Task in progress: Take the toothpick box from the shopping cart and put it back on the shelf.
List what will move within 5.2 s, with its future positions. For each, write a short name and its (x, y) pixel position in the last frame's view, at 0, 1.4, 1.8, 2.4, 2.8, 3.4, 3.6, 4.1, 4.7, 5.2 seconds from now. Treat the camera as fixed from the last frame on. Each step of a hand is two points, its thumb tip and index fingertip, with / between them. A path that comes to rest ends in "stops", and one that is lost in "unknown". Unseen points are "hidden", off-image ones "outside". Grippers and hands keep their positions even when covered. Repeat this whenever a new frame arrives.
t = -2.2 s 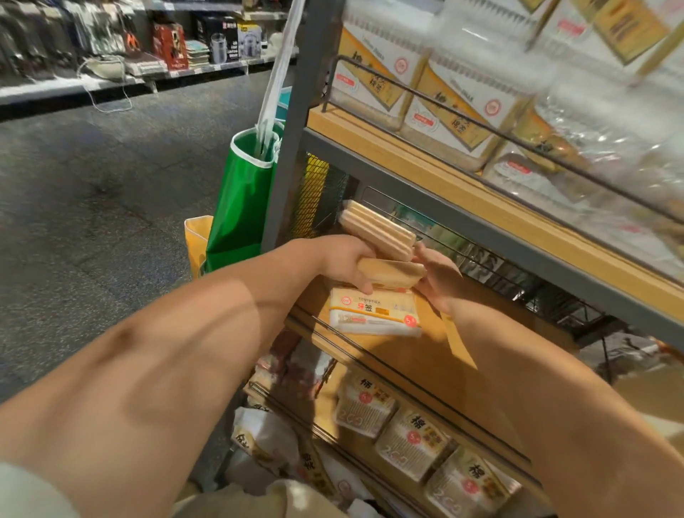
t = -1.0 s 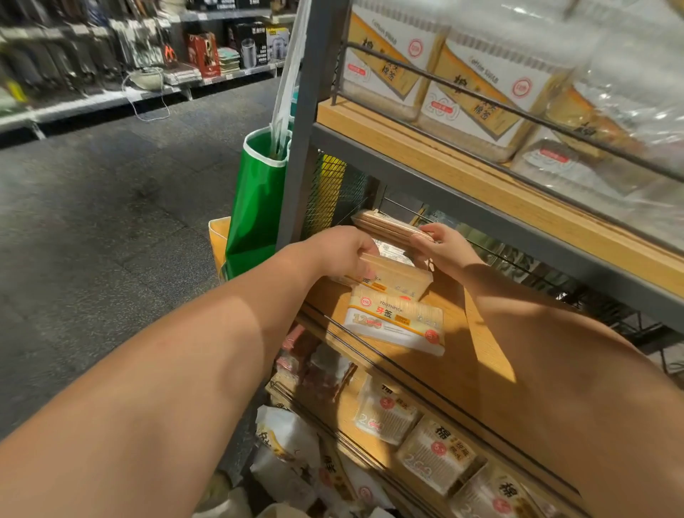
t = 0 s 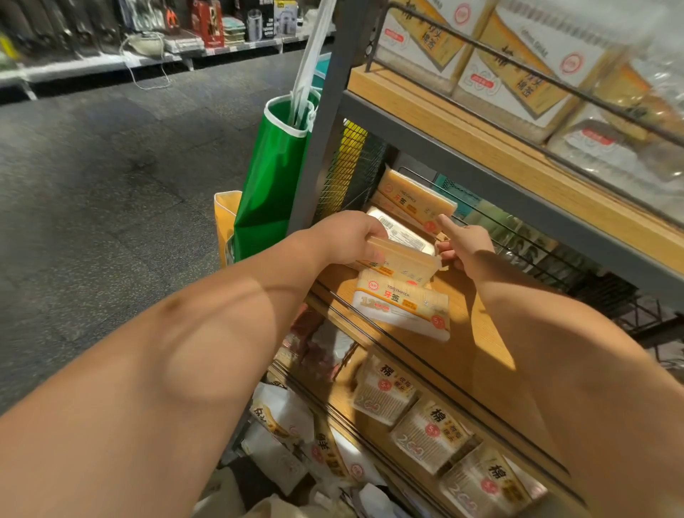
yellow and white toothpick box: (415, 200) (428, 189) stops
yellow and white toothpick box: (401, 232) (424, 216) (428, 196) stops
yellow and white toothpick box: (402, 261) (411, 251) (417, 238) (405, 215) (403, 216) (390, 250) (389, 249) (414, 222) (408, 207) (408, 207)
yellow and white toothpick box: (402, 305) (402, 305) (402, 305) (402, 305) (410, 312) (432, 303) (441, 308) (440, 298) (410, 224) (400, 220)
left hand: (382, 258)/(386, 243) (391, 241)/(387, 230) (399, 218)/(393, 197) (396, 218)/(372, 210) (410, 260)/(384, 245) (397, 229)/(385, 249) (365, 218)/(377, 229) (394, 200)/(394, 208) (386, 175)/(377, 190) (387, 201)/(364, 189)
right hand: (440, 215)/(440, 234) (438, 229)/(433, 236) (419, 251)/(431, 240) (426, 220)/(441, 224) (432, 303)/(437, 304) (443, 295)/(443, 289) (453, 306)/(455, 293) (451, 306)/(459, 291) (417, 242)/(450, 230) (409, 242)/(429, 228)

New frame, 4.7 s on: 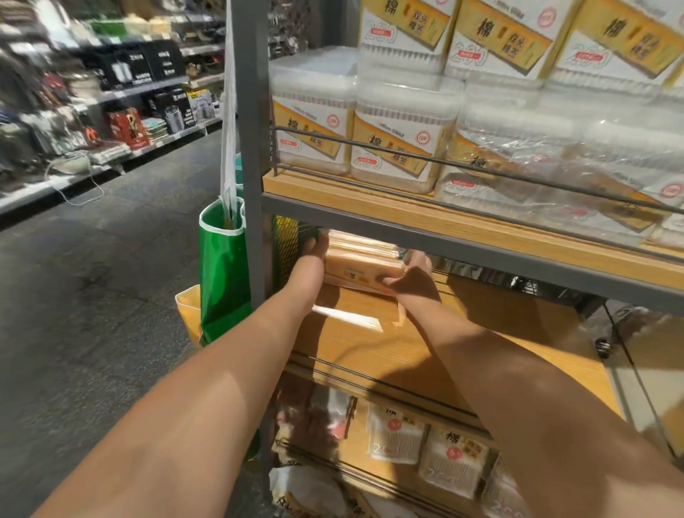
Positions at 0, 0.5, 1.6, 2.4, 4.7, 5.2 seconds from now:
yellow and white toothpick box: (360, 273) (354, 272) (346, 278) (350, 271) hidden hidden
left hand: (328, 233)/(325, 246) (337, 253)/(314, 248) (345, 287)/(329, 273) (347, 281)/(343, 266) outside outside
right hand: (376, 280)/(400, 259) (369, 282)/(381, 265) (372, 291)/(420, 268) (365, 273)/(372, 277) outside outside

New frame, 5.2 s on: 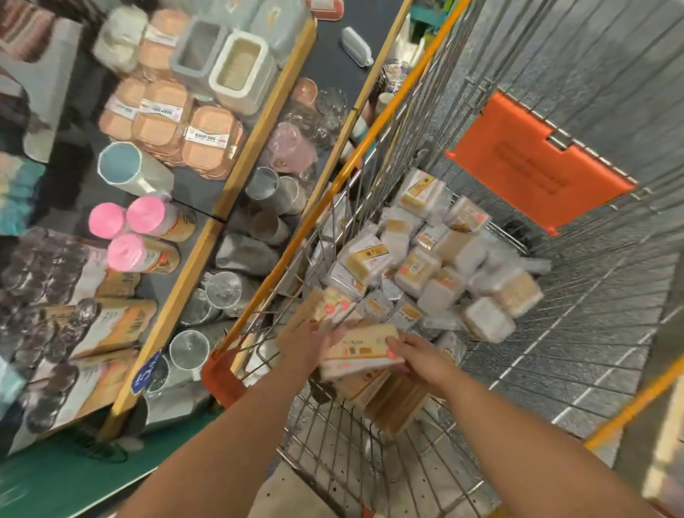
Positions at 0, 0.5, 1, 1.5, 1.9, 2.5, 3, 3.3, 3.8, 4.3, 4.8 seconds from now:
yellow and white toothpick box: (360, 350) (330, 307) (337, 313) (351, 315) hidden hidden hidden hidden (325, 433) hidden hidden
yellow and white toothpick box: hidden (370, 366) (372, 379) (413, 329) (374, 328) (341, 380) (347, 386) (356, 390) hidden hidden hidden
yellow and white toothpick box: hidden hidden hidden hidden hidden (322, 319) (312, 323) (351, 318) (447, 422) outside hidden
left hand: (346, 328)/(334, 334) (322, 325)/(311, 316) (323, 318)/(319, 315) (345, 296)/(345, 302) (345, 321)/(358, 315) (349, 376)/(314, 337) (344, 373)/(320, 346) (352, 387)/(346, 357) (350, 465)/(334, 392) outside unknown
right hand: (384, 339)/(384, 350) (389, 325)/(394, 336) (383, 359)/(389, 353) (449, 313)/(441, 316) (415, 313)/(414, 300) (381, 304)/(371, 323) (313, 313)/(326, 306) (370, 307)/(375, 311) (503, 381)/(510, 391) outside unknown

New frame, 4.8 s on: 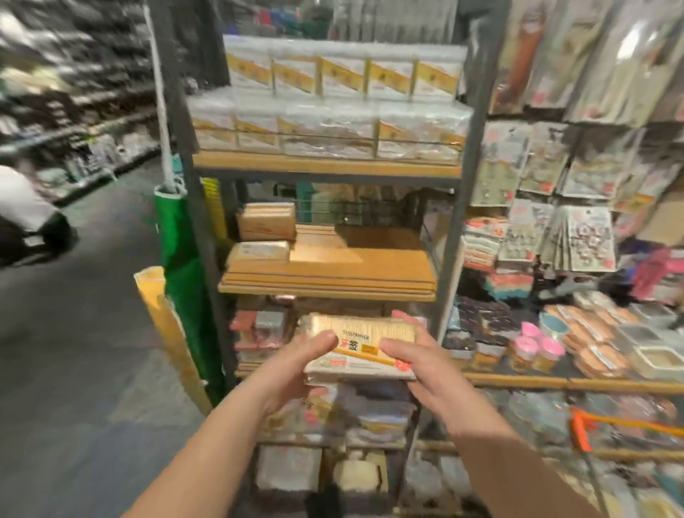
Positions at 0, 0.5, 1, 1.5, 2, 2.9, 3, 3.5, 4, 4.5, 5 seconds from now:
yellow and white toothpick box: (260, 252) (260, 252) (258, 254) (265, 234) (264, 235) (265, 236) (264, 236) (260, 224) stops
yellow and white toothpick box: hidden hidden hidden hidden hidden hidden hidden hidden hidden (226, 285) (240, 285)
yellow and white toothpick box: (359, 347) (250, 296) (248, 302) (248, 294) (256, 275) (253, 281) (252, 280) (253, 275) (250, 278) (276, 239) (258, 245)
left hand: (341, 338)/(341, 338) (228, 291)/(233, 289) (230, 298)/(232, 304) (231, 285)/(232, 295) (234, 267)/(243, 280) (232, 273)/(238, 284) (231, 272)/(236, 283) (229, 270)/(234, 275) (207, 270)/(226, 281) (197, 279)/(210, 290) (212, 277)/(226, 286)
right hand: (372, 347)/(384, 311) (298, 239)/(295, 250) (272, 265)/(271, 245) (279, 218)/(287, 229) (280, 228)/(290, 227) (277, 238)/(283, 232) (277, 237)/(286, 231) (264, 251)/(265, 247) (263, 253)/(267, 251) (289, 225)/(294, 231) (264, 233)/(279, 235)

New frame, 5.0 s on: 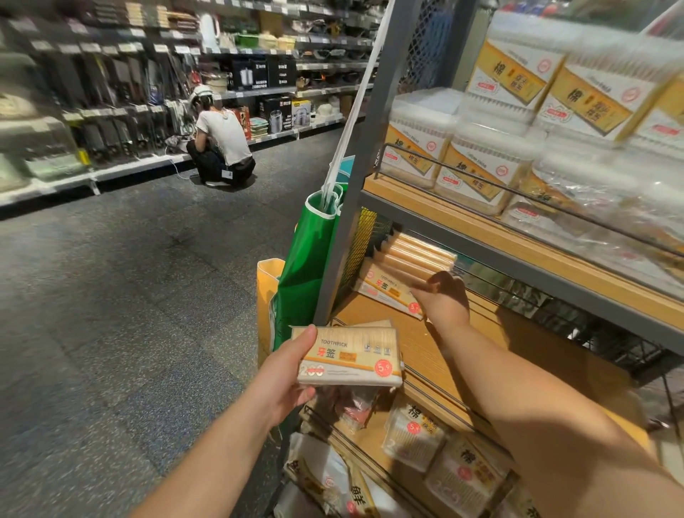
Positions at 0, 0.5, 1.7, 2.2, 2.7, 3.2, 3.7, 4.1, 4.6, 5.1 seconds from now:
yellow and white toothpick box: (374, 324) (373, 320) (336, 357) (407, 339) (379, 306) (373, 302) hidden hidden hidden hidden
yellow and white toothpick box: (348, 357) (360, 357) (387, 297) (391, 289) (391, 289) (391, 289) hidden hidden hidden hidden
left hand: (320, 331)/(332, 350) (339, 333)/(337, 335) (309, 342)/(314, 344) (377, 316)/(378, 314) (372, 300)/(381, 300) (399, 323)/(412, 329) outside unknown
right hand: (404, 285)/(421, 289) (380, 354)/(394, 321) (412, 290)/(423, 306) (441, 328)/(434, 331) (404, 305)/(418, 309) (466, 335)/(477, 339) outside unknown

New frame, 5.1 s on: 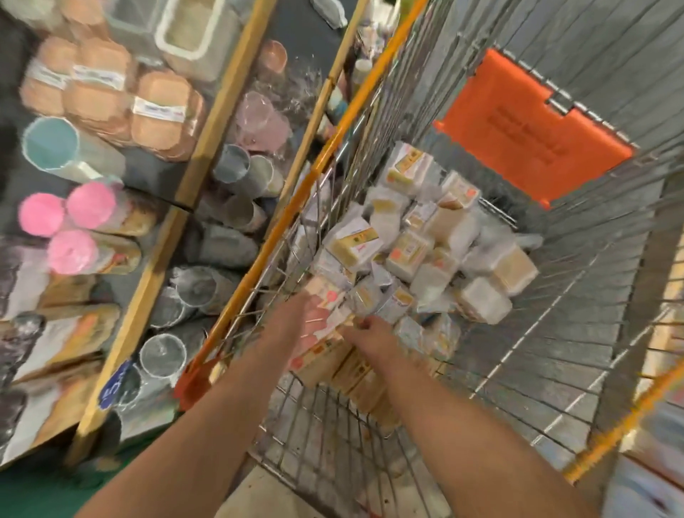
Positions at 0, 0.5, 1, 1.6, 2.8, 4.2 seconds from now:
yellow and white toothpick box: (324, 340) (337, 337) (350, 322) (339, 333) (355, 319) (331, 319)
yellow and white toothpick box: (348, 368) (348, 368) (348, 368) (348, 368) (393, 303) (342, 327)
left hand: (311, 296)/(325, 304) (353, 313)/(339, 321) (354, 318)/(352, 309) (346, 325)/(350, 321) (364, 293)/(366, 291) (338, 319)/(325, 306)
right hand: (337, 329)/(351, 329) (362, 311)/(354, 318) (416, 330)/(418, 342) (400, 371)/(403, 377) (406, 320)/(408, 315) (374, 351)/(396, 342)

